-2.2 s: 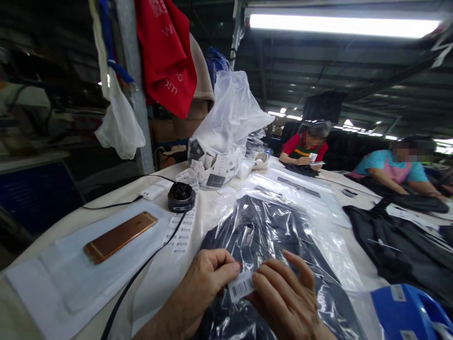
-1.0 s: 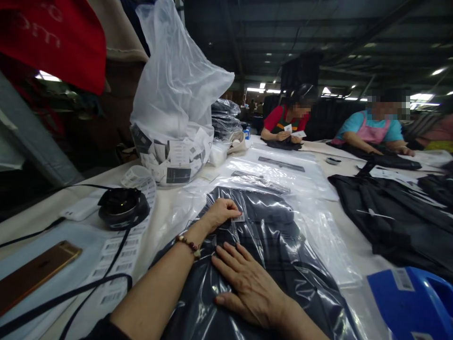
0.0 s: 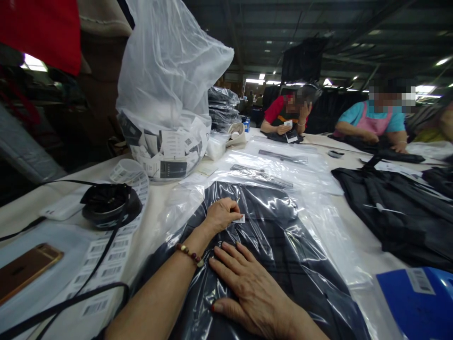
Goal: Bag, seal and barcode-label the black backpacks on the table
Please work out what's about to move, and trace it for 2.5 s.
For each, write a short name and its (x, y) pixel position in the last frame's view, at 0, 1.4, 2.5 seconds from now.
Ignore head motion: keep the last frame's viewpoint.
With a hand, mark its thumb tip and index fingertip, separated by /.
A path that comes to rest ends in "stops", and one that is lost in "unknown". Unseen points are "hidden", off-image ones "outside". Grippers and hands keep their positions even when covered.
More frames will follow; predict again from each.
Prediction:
left hand: (241, 215)/(238, 217) (230, 221)/(238, 228) (198, 292)/(209, 261)

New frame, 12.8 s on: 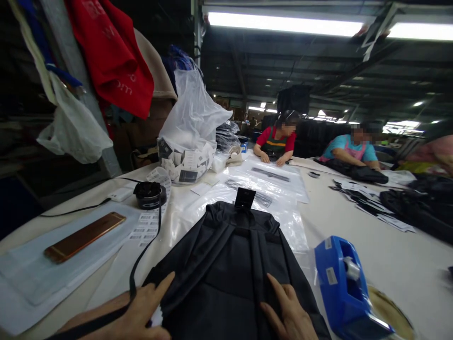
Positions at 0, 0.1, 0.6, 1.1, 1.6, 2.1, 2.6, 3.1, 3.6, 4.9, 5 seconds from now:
black backpack: (230, 274) (229, 274) (235, 267) (239, 259) (239, 239) (235, 234) (237, 237) (234, 245) (234, 251) (235, 245) (237, 242)
black and white hang tags: (245, 199) (245, 199) (245, 199) (245, 199) (246, 198) (243, 201) (239, 205) (242, 225) (244, 231) (254, 199) (252, 197)

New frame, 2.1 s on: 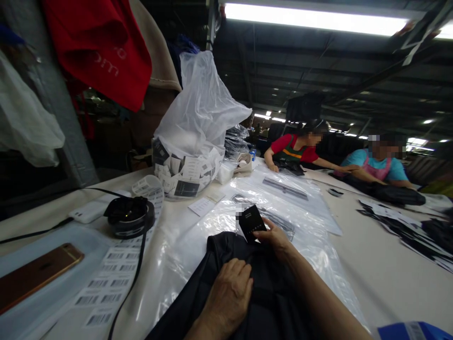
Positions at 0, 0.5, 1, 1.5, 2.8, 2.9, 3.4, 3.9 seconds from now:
black backpack: (251, 304) (256, 313) (251, 333) outside (253, 330) (254, 322) (255, 316) (250, 315)
black and white hang tags: (266, 246) (264, 261) (272, 306) (281, 332) (290, 252) (285, 244) (249, 280) (254, 286)
left hand: (247, 280)/(253, 272) (247, 277)/(254, 273) (244, 274)/(253, 273) (242, 275)/(251, 270) (244, 275)/(251, 268) (242, 275)/(248, 256) (254, 231)/(253, 235) (259, 265)/(261, 250)

